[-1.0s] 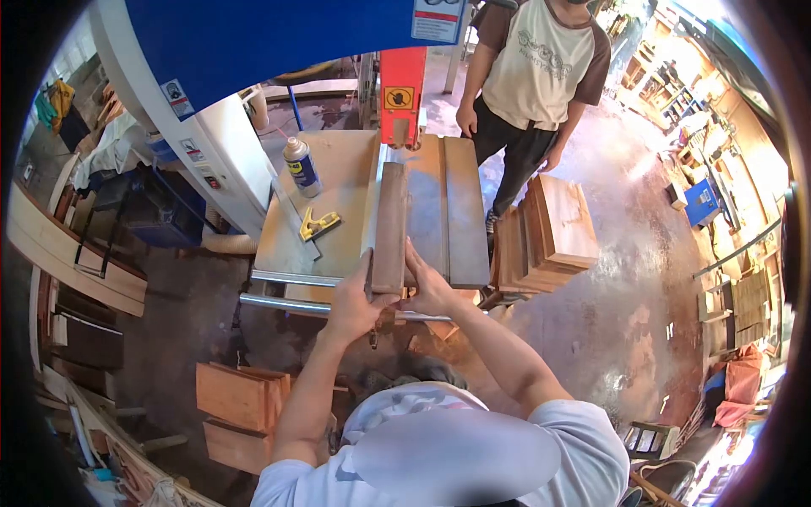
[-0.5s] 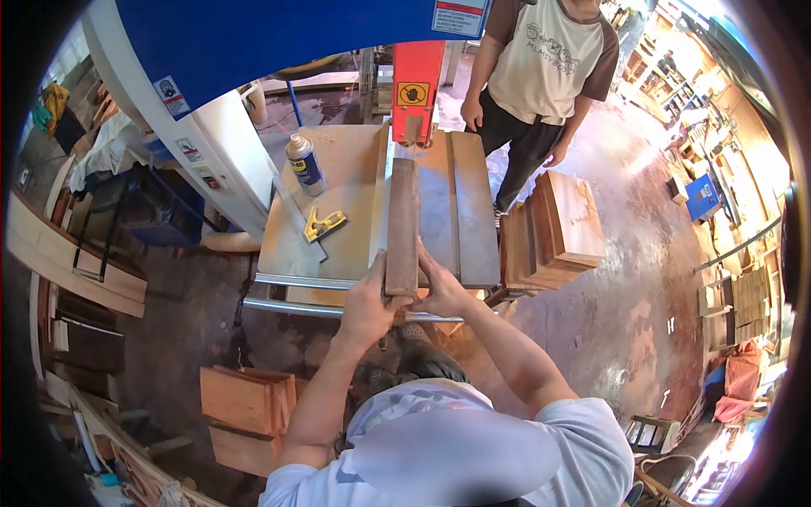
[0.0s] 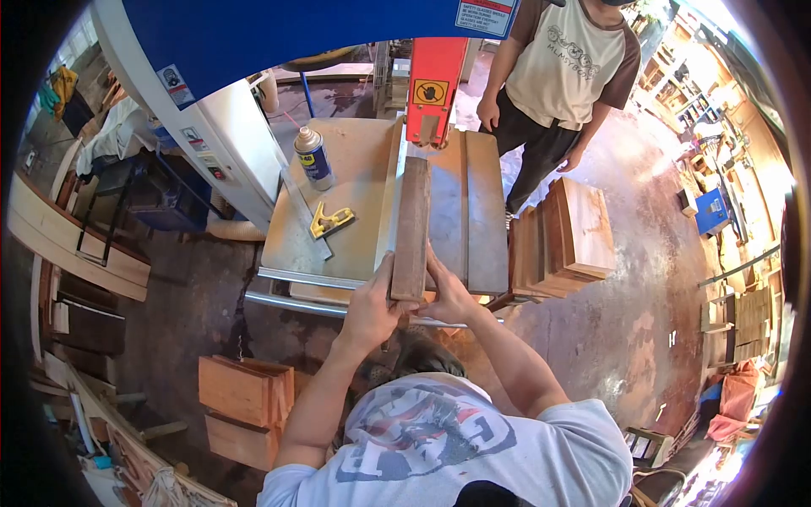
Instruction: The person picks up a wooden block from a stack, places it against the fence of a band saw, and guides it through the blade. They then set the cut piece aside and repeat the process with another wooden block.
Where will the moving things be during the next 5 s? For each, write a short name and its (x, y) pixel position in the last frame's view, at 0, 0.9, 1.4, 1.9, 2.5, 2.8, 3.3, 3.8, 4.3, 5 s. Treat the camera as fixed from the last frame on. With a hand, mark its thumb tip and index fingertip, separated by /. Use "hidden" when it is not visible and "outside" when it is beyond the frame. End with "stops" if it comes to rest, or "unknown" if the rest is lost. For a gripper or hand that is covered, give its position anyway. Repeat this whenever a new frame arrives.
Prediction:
dark brown wooden block: (412, 229) (412, 224) (413, 221) (413, 218) (414, 213) (414, 210) (414, 206) (414, 203) (413, 204) (416, 194)
left hand: (417, 307)/(389, 254) (418, 301)/(393, 243) (417, 296)/(393, 240) (418, 291)/(395, 236) (419, 283)/(396, 229) (418, 280)/(397, 226) (419, 275)/(398, 221) (418, 266)/(399, 218) (419, 265)/(403, 217) (420, 254)/(403, 201)
right hand: (414, 312)/(429, 237) (414, 308)/(428, 235) (413, 304)/(428, 230) (411, 301)/(429, 226) (415, 295)/(429, 221) (418, 291)/(430, 219) (414, 285)/(425, 217) (412, 278)/(427, 210) (414, 276)/(433, 205) unknown

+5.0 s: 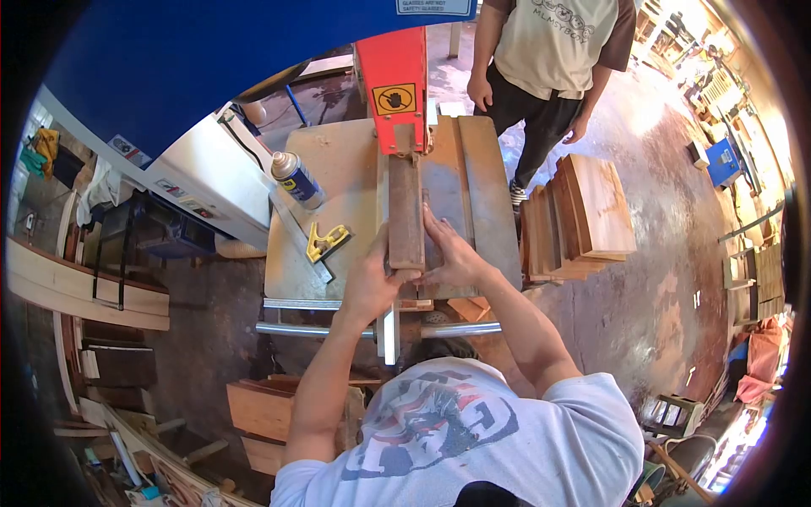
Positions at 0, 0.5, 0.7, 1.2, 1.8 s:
dark brown wooden block: (405, 209) (405, 203) (405, 200) (405, 195) (405, 193)
left hand: (419, 275)/(392, 220) (419, 265)/(392, 208) (419, 262)/(394, 206) (418, 253)/(394, 200) (397, 245)/(387, 199)

